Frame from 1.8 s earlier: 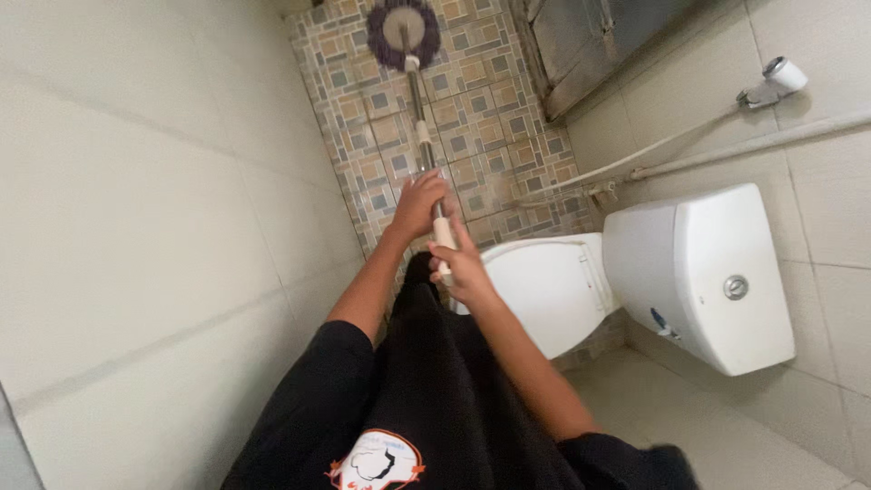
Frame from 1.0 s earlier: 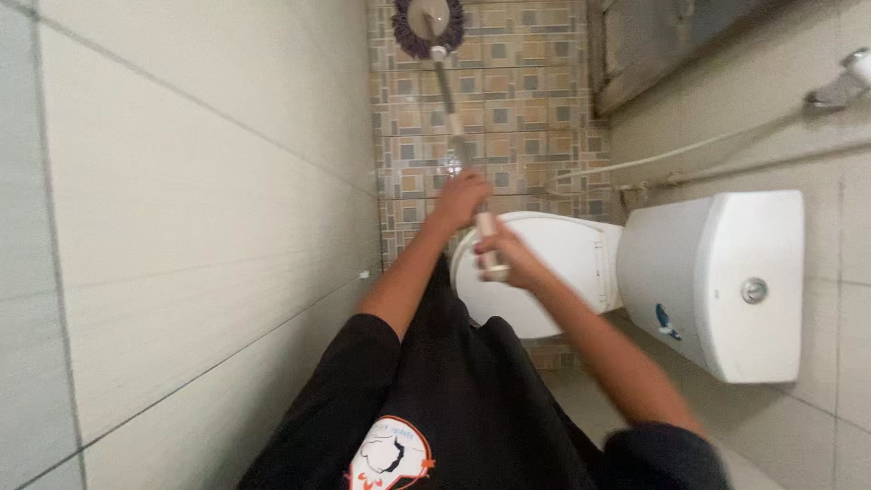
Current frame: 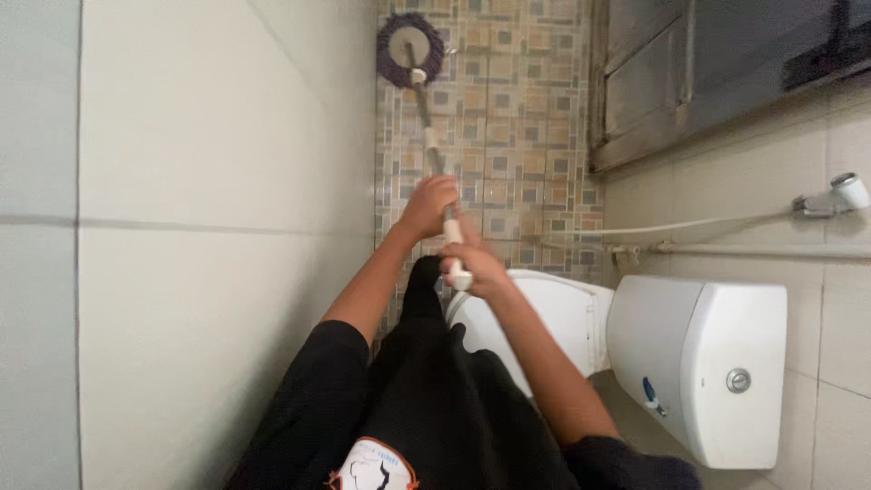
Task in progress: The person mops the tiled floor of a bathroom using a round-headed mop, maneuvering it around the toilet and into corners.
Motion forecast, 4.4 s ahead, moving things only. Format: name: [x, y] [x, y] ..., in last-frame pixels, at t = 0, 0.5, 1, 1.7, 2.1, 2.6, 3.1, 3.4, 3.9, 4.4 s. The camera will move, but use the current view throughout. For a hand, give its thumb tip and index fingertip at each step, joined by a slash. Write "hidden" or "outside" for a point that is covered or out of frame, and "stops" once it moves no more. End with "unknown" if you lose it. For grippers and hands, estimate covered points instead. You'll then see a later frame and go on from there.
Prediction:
round-headed purple mop with metal handle: [430, 137] [447, 134] [479, 220] [471, 334] [460, 321] [474, 347] [502, 362] [544, 376] [537, 340] [556, 298]
left hand: [460, 208]/[453, 210] [490, 207]/[477, 207] [537, 290]/[513, 290] [521, 382]/[499, 377] [493, 395]/[480, 383] [494, 416]/[487, 404] [498, 415]/[493, 406] [554, 442]/[543, 428] [529, 404]/[531, 400] [533, 365]/[548, 360]
right hand: [445, 253]/[459, 212] [473, 241]/[475, 211] [556, 331]/[535, 324] [526, 446]/[509, 421] [486, 438]/[486, 403] [484, 455]/[489, 423] [471, 467]/[480, 432] outside/[558, 476] [538, 449]/[530, 424] [540, 410]/[551, 386]

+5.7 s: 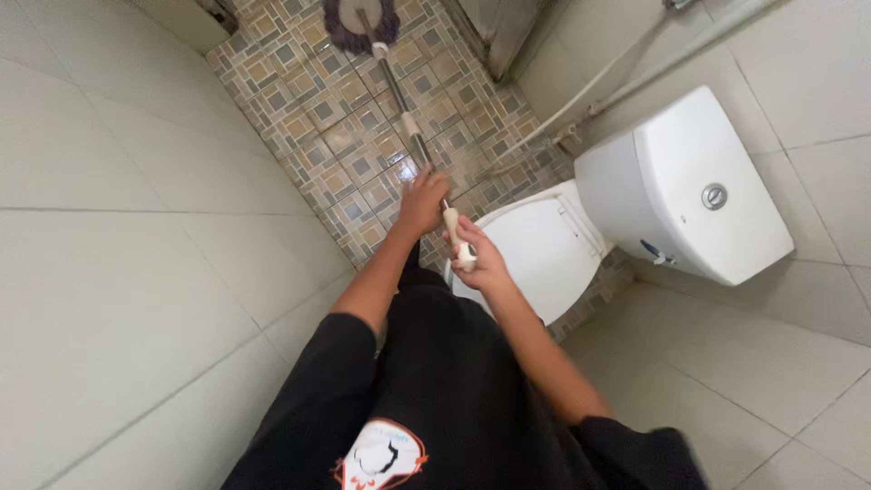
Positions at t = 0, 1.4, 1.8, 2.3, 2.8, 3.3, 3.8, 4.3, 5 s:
round-headed purple mop with metal handle: [410, 124] [353, 6] outside outside outside outside outside outside outside
left hand: [448, 200]/[452, 185] [410, 110]/[403, 104] [442, 44]/[437, 28] outside outside outside outside outside outside
right hand: [463, 228]/[462, 214] [409, 116]/[408, 101] [444, 38]/[446, 20] outside outside outside outside outside outside

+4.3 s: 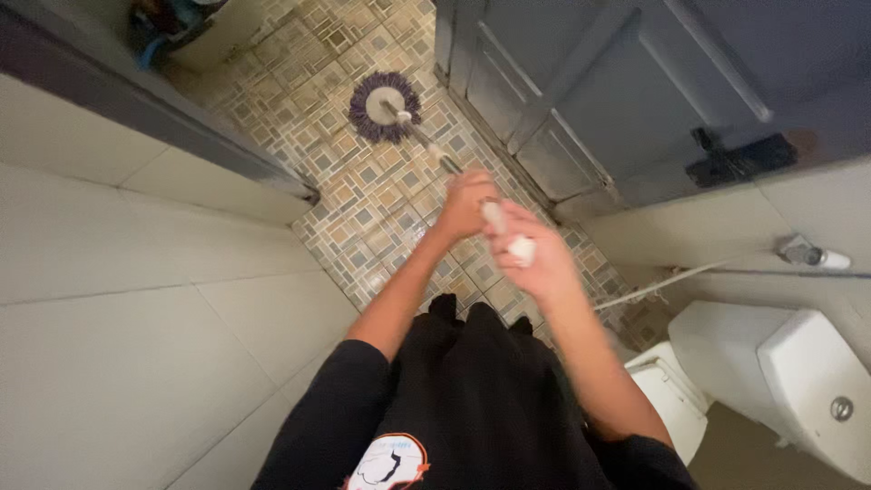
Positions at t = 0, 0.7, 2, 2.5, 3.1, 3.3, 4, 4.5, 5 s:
round-headed purple mop with metal handle: [435, 152] [427, 117] outside outside outside outside outside outside outside
left hand: [502, 212]/[494, 201] [490, 176]/[482, 171] [479, 27]/[467, 31] outside outside outside outside outside outside
right hand: [512, 222]/[505, 200] [500, 187]/[496, 172] [492, 21]/[484, 7] outside outside outside outside outside outside

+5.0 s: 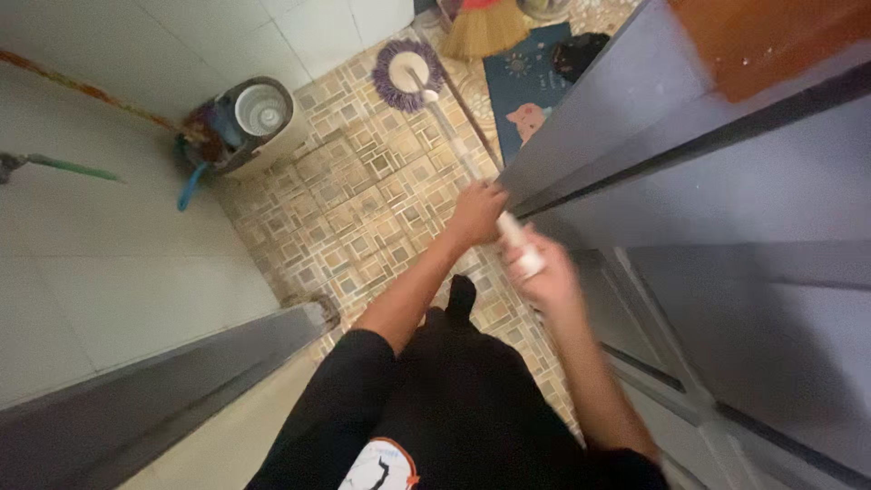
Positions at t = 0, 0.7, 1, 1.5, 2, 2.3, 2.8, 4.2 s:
round-headed purple mop with metal handle: [460, 147] [452, 132] [392, 128] [346, 138] [365, 155] [341, 144] [344, 160] [440, 323]
left hand: [491, 223]/[497, 210] [497, 201]/[504, 196] [413, 205]/[416, 197] [385, 209]/[373, 206] [418, 232]/[405, 225] [363, 219]/[361, 216] [384, 214]/[372, 224] [454, 378]/[453, 366]
right hand: [528, 233]/[509, 230] [537, 209]/[516, 204] [409, 225]/[416, 214] [349, 234]/[360, 216] [397, 257]/[404, 231] [342, 249]/[354, 229] [329, 259]/[344, 236] [449, 426]/[447, 397]

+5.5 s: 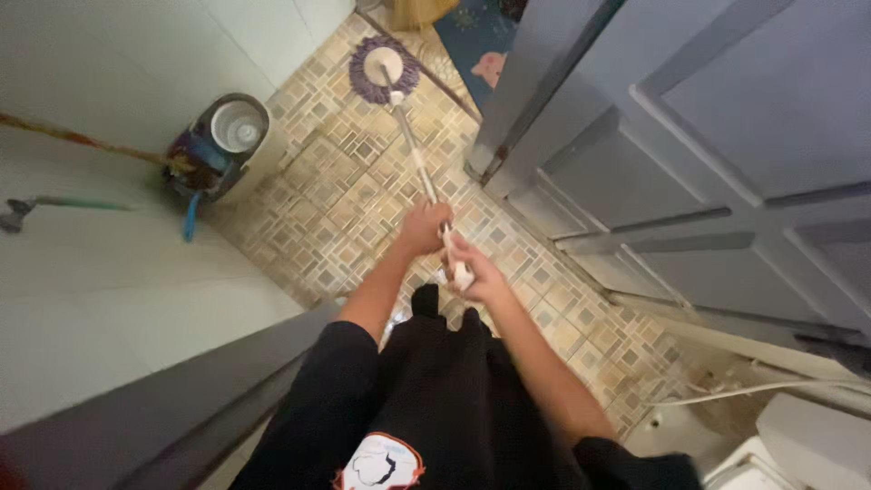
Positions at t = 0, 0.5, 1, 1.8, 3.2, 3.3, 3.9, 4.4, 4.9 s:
round-headed purple mop with metal handle: [416, 157] [380, 132] [428, 152] [547, 210] [439, 151] [414, 147] [362, 123] [375, 130] [451, 187]
left hand: [451, 229]/[446, 219] [437, 178]/[425, 188] [497, 208]/[496, 204] [600, 252]/[595, 247] [494, 210]/[493, 207] [462, 210]/[461, 206] [427, 190]/[416, 185] [440, 183]/[424, 188] [512, 227]/[510, 225]
right hand: [449, 246]/[446, 230] [420, 201]/[419, 194] [538, 222]/[550, 193] [645, 282]/[639, 275] [510, 230]/[507, 220] [492, 234]/[488, 220] [420, 211]/[416, 204] [431, 206]/[429, 202] [543, 249]/[544, 240]

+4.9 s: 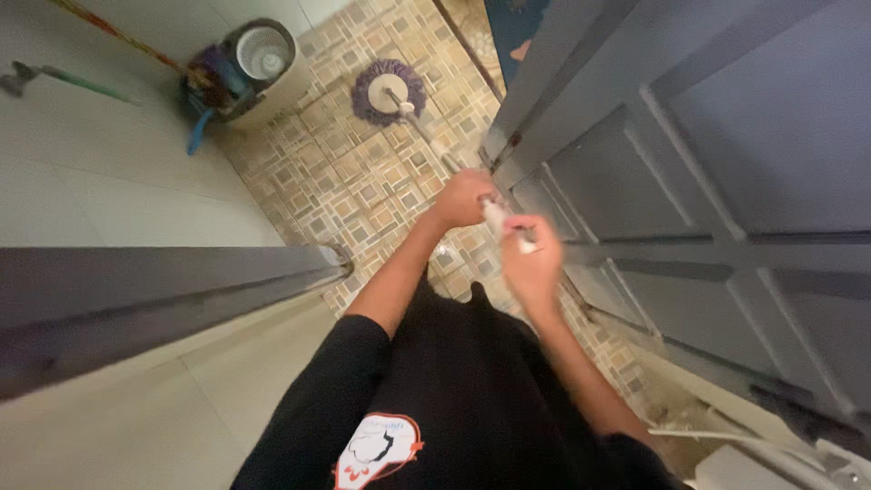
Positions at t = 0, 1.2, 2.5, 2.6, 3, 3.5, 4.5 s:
round-headed purple mop with metal handle: [438, 148] [519, 249] [410, 206] [394, 196] [471, 232] [517, 269] [410, 301]
left hand: [493, 209]/[491, 205] [580, 296]/[570, 292] [485, 263]/[478, 261] [458, 249]/[448, 246] [540, 287]/[532, 280] [568, 314]/[570, 311] [473, 311]/[465, 309]
right hand: [509, 229]/[513, 221] [602, 356]/[601, 308] [479, 318]/[486, 281] [441, 305]/[453, 261] [574, 334]/[556, 318] [603, 358]/[598, 358] [500, 397]/[484, 331]

